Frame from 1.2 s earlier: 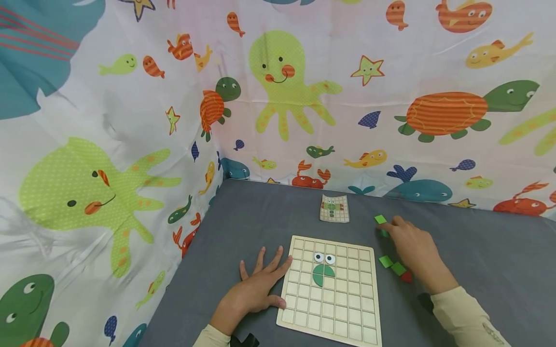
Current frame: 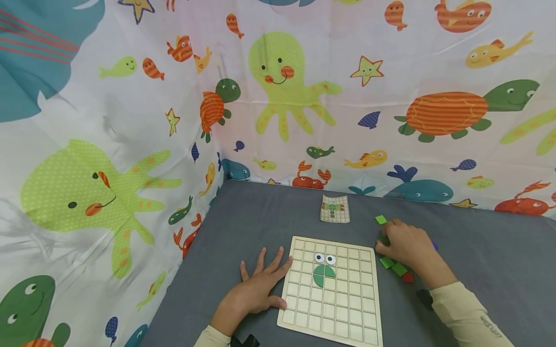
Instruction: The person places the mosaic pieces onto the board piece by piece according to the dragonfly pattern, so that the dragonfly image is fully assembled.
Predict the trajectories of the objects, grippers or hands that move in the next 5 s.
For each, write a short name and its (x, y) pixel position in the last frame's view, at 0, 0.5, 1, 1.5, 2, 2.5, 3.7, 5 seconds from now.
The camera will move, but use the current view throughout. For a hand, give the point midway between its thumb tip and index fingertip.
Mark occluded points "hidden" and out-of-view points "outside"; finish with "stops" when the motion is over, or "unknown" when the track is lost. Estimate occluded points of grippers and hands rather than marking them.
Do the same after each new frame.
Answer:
dark green quarter-circle tile: (383, 239) (368, 249) (343, 275) (332, 285) (329, 284) stops
right hand: (382, 241) (366, 250) (343, 275) (333, 286) (331, 284) (330, 283) (338, 281) (383, 270)

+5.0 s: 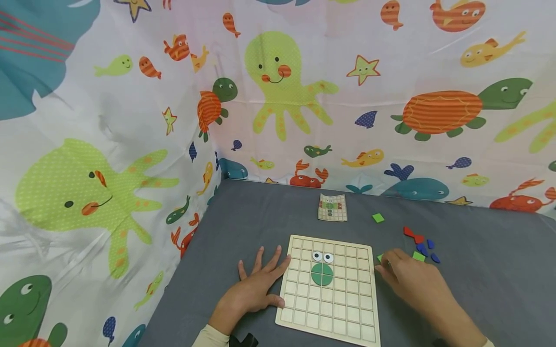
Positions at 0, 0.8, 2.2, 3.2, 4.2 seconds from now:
light green square tile: (396, 266) (396, 266) (394, 261) (313, 261) (304, 265)
right hand: (380, 268) (402, 276) (394, 266) (314, 262) (306, 266)

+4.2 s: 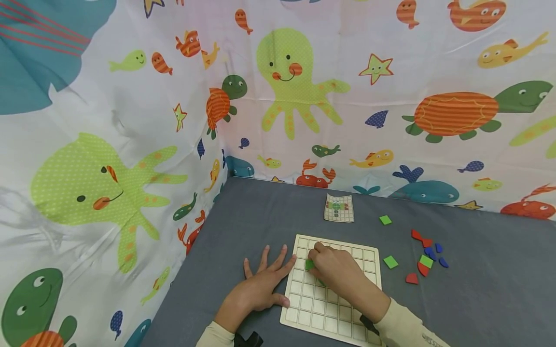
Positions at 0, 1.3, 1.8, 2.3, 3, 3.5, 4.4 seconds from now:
red quarter-circle tile: (412, 279) (412, 279) (412, 279) (412, 279) (412, 279) (411, 278) (398, 267)
right hand: (312, 267) (315, 267) (335, 272) (363, 276) (407, 281) (411, 282) (400, 271)

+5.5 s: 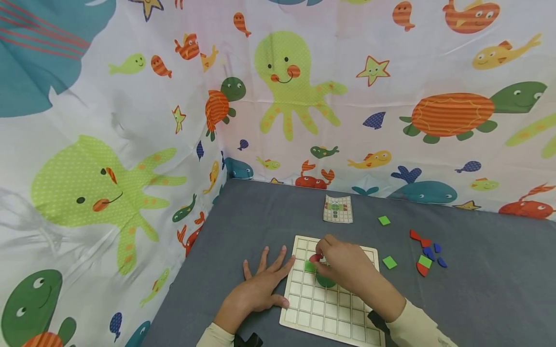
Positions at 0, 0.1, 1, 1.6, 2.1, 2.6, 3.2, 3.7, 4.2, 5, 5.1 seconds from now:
red quarter-circle tile: (314, 258) (312, 258) (299, 264) stops
right hand: (319, 260) (315, 261) (303, 265) (303, 264) (302, 265) (305, 265) (317, 267) (333, 265) (357, 263) (385, 266) (387, 267)

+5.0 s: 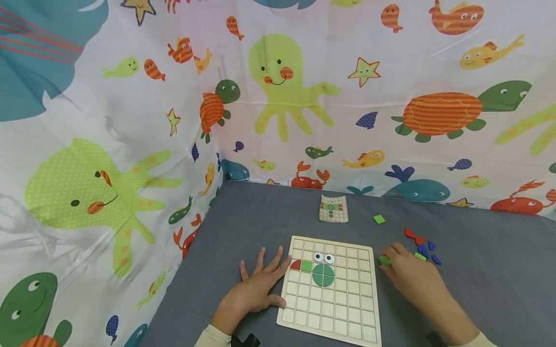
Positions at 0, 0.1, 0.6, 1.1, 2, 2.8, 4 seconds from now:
light green square tile: (384, 260) (384, 260) (385, 260) (384, 257) (380, 249) (353, 254) (303, 274)
right hand: (380, 264) (381, 264) (383, 266) (383, 261) (380, 252) (351, 256) (305, 274)

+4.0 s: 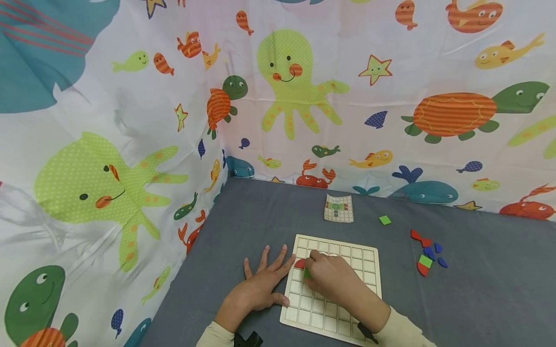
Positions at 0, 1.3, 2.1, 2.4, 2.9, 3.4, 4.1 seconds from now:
right hand: (309, 274) (308, 277) (310, 277) (319, 268) (346, 263) (373, 261) (412, 241)

